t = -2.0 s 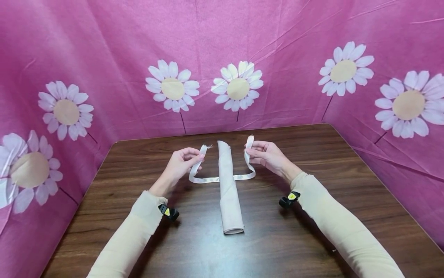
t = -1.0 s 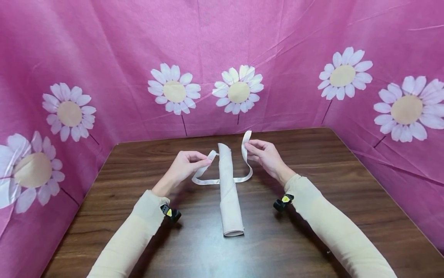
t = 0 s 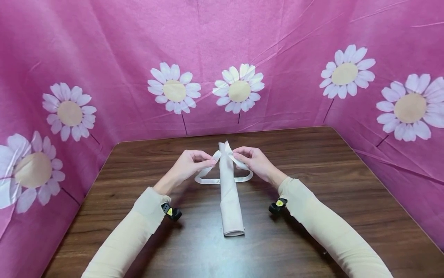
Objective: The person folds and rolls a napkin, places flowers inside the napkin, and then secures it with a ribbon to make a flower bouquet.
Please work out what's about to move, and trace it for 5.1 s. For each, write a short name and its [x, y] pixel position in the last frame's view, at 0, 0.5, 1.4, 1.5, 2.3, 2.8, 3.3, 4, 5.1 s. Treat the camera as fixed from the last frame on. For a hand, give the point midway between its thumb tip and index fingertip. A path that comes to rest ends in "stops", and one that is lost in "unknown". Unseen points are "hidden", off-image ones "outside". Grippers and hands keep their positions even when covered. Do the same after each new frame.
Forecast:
left hand: [219, 164] [221, 165] [223, 165] [224, 165] [224, 165] [227, 167] [227, 166] [228, 168] [221, 161]
right hand: [237, 156] [234, 161] [231, 164] [231, 164] [231, 165] [233, 162] [233, 163] [232, 165] [240, 157]

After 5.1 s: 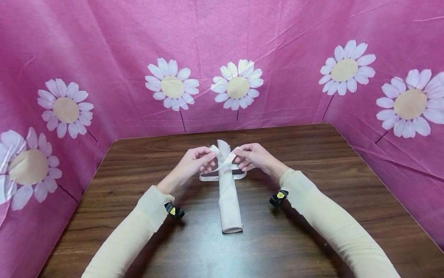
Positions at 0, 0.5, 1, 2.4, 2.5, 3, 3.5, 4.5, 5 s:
left hand: [220, 159] [221, 174] [221, 178] [204, 183] [203, 183] [208, 190] [215, 180] [222, 187] [221, 180]
right hand: [238, 154] [239, 153] [241, 151] [250, 147] [253, 146] stops

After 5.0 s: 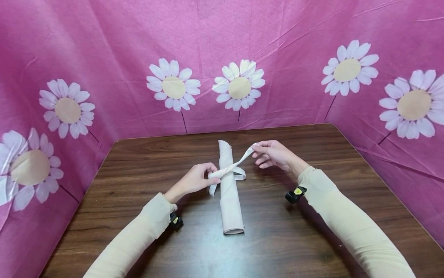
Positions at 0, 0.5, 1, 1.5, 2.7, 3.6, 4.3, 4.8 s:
left hand: [223, 181] [223, 174] [222, 171] [224, 172] [226, 172] [219, 164] [215, 168] [207, 173]
right hand: [257, 149] [257, 150] [256, 152] [255, 152] [254, 154] [258, 147] [269, 148] [281, 154]

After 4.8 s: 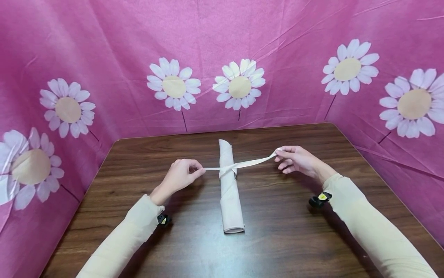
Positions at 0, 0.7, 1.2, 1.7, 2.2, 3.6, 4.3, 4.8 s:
left hand: [208, 172] [199, 177] [209, 165] [228, 171] [230, 172] [226, 173] stops
right hand: [281, 153] [291, 160] [281, 151] [245, 171] [242, 176] [246, 177] stops

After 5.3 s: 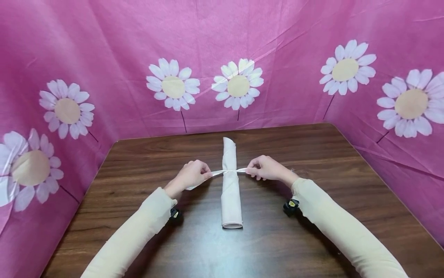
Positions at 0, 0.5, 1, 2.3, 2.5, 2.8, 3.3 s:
left hand: [215, 177] [207, 196] [211, 210] [220, 218] [220, 217] [223, 220] [211, 203]
right hand: [253, 175] [271, 181] [265, 197] [251, 203] [252, 205] [254, 209] [263, 179]

